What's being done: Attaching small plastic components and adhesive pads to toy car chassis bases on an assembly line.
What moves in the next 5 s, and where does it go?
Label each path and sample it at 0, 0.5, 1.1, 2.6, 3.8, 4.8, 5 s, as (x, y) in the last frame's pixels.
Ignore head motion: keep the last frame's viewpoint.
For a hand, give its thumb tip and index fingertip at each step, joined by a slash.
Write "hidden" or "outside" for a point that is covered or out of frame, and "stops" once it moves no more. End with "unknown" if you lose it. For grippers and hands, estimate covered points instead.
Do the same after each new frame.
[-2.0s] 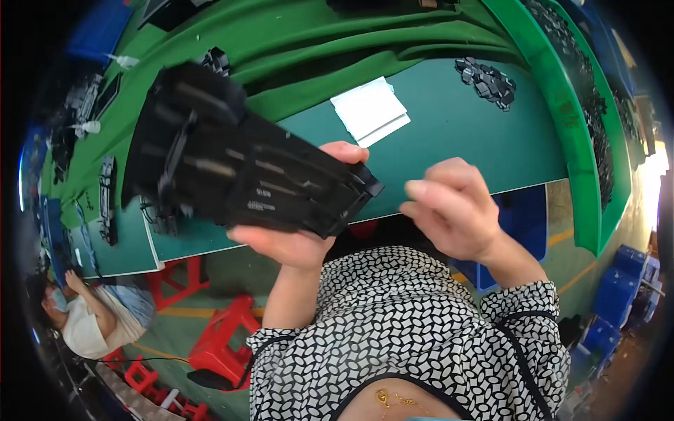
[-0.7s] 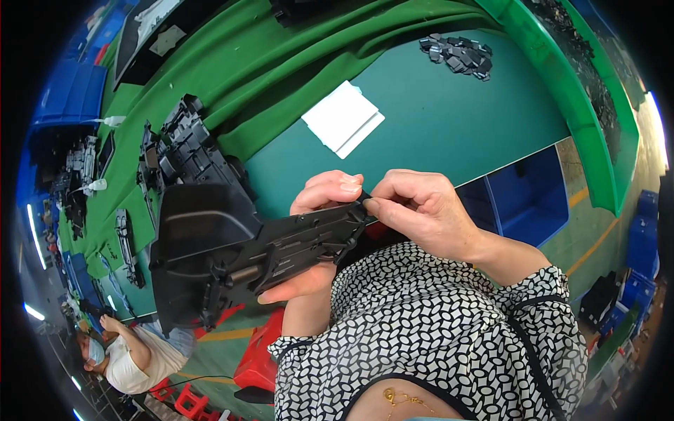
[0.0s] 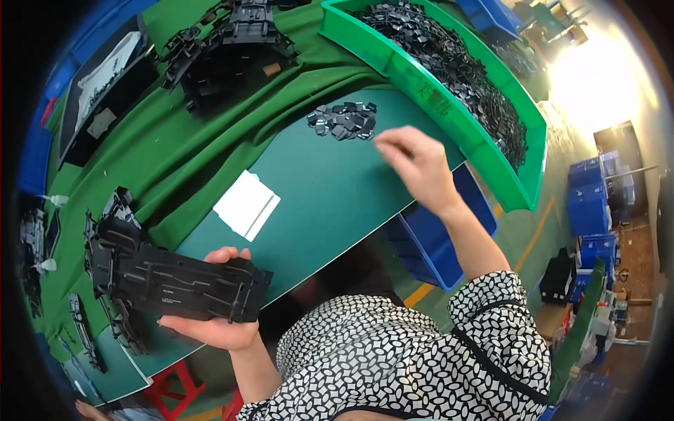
black toy car chassis base: (179, 284) (180, 279) (178, 277) (173, 268) (176, 261) (185, 247) (190, 250)
small black plastic tab: hidden hidden (365, 129) (239, 198) (247, 197) (277, 265) (271, 308)
left hand: (161, 328)/(180, 250) (159, 316)/(180, 248) (159, 308)/(183, 247) (157, 314)/(194, 248) (161, 308)/(202, 239) (166, 283)/(206, 221) (166, 288)/(206, 224)
right hand: (384, 149)/(382, 143) (370, 139)/(370, 128) (374, 137)/(370, 129) (261, 193)/(246, 188) (256, 192)/(254, 184) (291, 260)/(275, 266) (293, 297)/(275, 313)

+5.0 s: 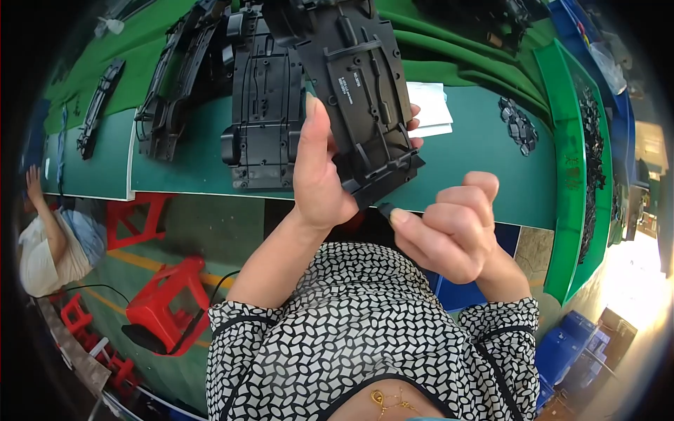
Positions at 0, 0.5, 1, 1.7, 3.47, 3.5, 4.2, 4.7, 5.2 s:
black toy car chassis base: (360, 89) (368, 87) (379, 96) (378, 95) (347, 89) (351, 88) (373, 88) (368, 72) (333, 86)
small black plastic tab: (385, 210) (373, 201) (370, 199) (365, 198) (354, 207) (356, 207) (365, 205) (359, 190) hidden
left hand: (290, 99)/(393, 86) (310, 99)/(404, 95) (301, 101)/(405, 92) (314, 100)/(410, 96) (265, 124)/(391, 87) (268, 123)/(395, 89) (292, 115)/(406, 92) (296, 106)/(404, 91) (274, 103)/(390, 87)
right hand: (408, 216)/(402, 219) (396, 221)/(387, 207) (393, 212)/(378, 207) (391, 215)/(375, 203) (401, 222)/(407, 218) (405, 220)/(411, 216) (387, 209)/(378, 203) (380, 194)/(370, 190) (439, 179)/(450, 155)

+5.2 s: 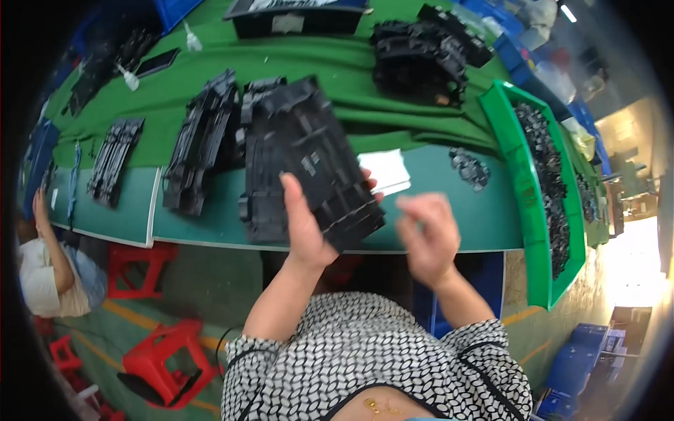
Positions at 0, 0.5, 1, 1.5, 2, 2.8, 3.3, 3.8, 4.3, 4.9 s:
black toy car chassis base: (314, 163) (323, 167) (331, 171) (429, 37) (437, 40) hidden hidden hidden hidden hidden
black toy car chassis base: (261, 195) (261, 195) (261, 195) (261, 195) (261, 195) (262, 166) (266, 161) (328, 167) (368, 179) (449, 259)
left hand: (274, 177)/(354, 160) (286, 173)/(354, 167) (284, 175)/(364, 174) (306, 186)/(362, 169) unknown
right hand: (398, 222)/(401, 201) (376, 213)/(377, 203) (376, 202)/(367, 197) (452, 56)/(448, 56) (454, 51)/(454, 53) (291, 158)/(307, 171) (296, 146)/(303, 156) (359, 158)/(354, 144) (404, 179)/(399, 156) (431, 237)/(412, 233)

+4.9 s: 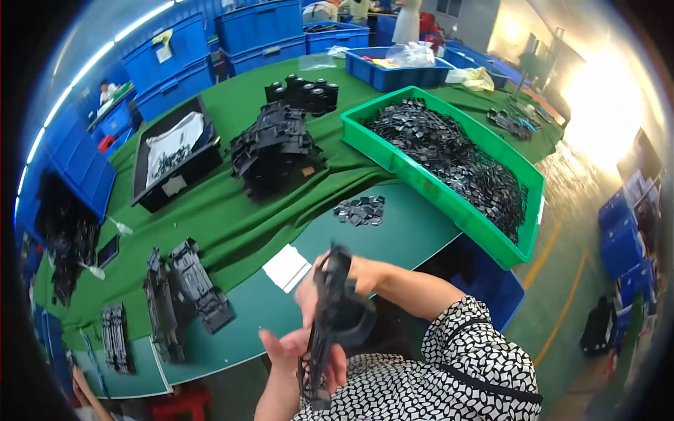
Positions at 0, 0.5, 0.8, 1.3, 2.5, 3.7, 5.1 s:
black toy car chassis base: (332, 321) (314, 347) (247, 321) (250, 303) (248, 304) (237, 300) hidden
small black plastic tab: hidden hidden hidden (383, 214) (331, 253) hidden (290, 262)
left hand: (246, 328)/(333, 353) (292, 385)/(343, 399) (202, 325)/(247, 298) (214, 309)/(239, 280) (217, 313)/(248, 280) (218, 314)/(253, 279) unknown
right hand: (319, 308)/(309, 311) (299, 341)/(288, 342) (383, 238)/(377, 235) (386, 218)/(387, 210) (336, 251)/(334, 250) unknown

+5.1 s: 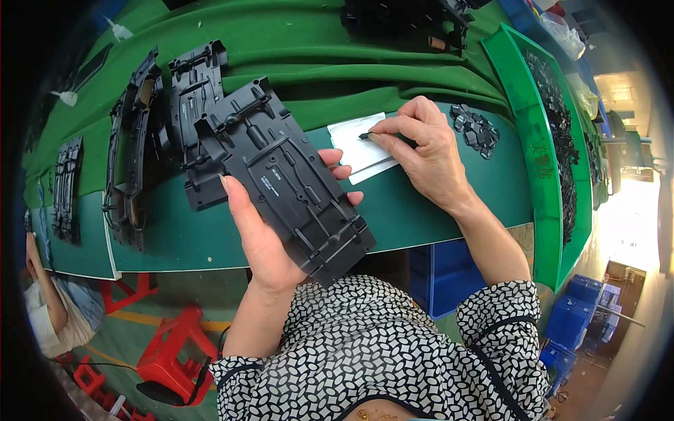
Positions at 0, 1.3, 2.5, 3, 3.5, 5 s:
black toy car chassis base: hidden (291, 186) (288, 184) (286, 185) (275, 208) (278, 185)
small black plastic tab: (364, 136) (378, 245) (368, 244) (365, 242) (383, 249) hidden
right hand: (384, 138)/(379, 133) (402, 254)/(393, 253) (391, 247)/(384, 252) (387, 246)/(379, 250) (391, 257)/(386, 261) (494, 135)/(492, 126)

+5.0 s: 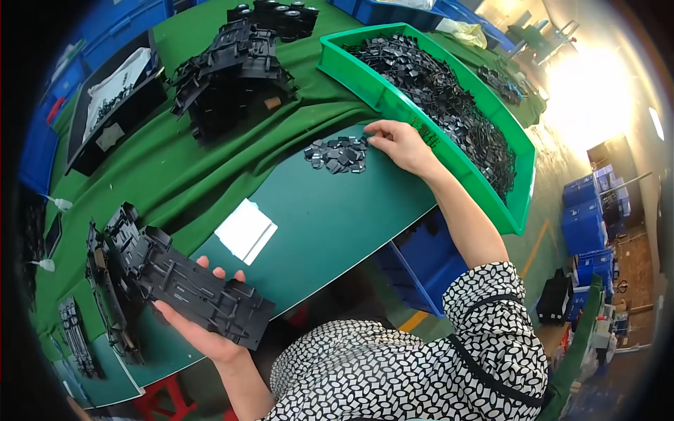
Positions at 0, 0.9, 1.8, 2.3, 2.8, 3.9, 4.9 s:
small black plastic tab: (368, 135) (326, 178) (249, 212) (242, 218) (243, 221) (249, 219) (252, 206)
left hand: (159, 305)/(177, 260) (161, 307)/(191, 254) (163, 310)/(195, 258) (165, 308)/(198, 255) unknown
right hand: (373, 141)/(368, 134) (333, 178)/(327, 176) (259, 205)/(251, 202) (256, 214)/(247, 211) (258, 215)/(254, 213) (258, 216)/(256, 207) (257, 204)/(256, 200)

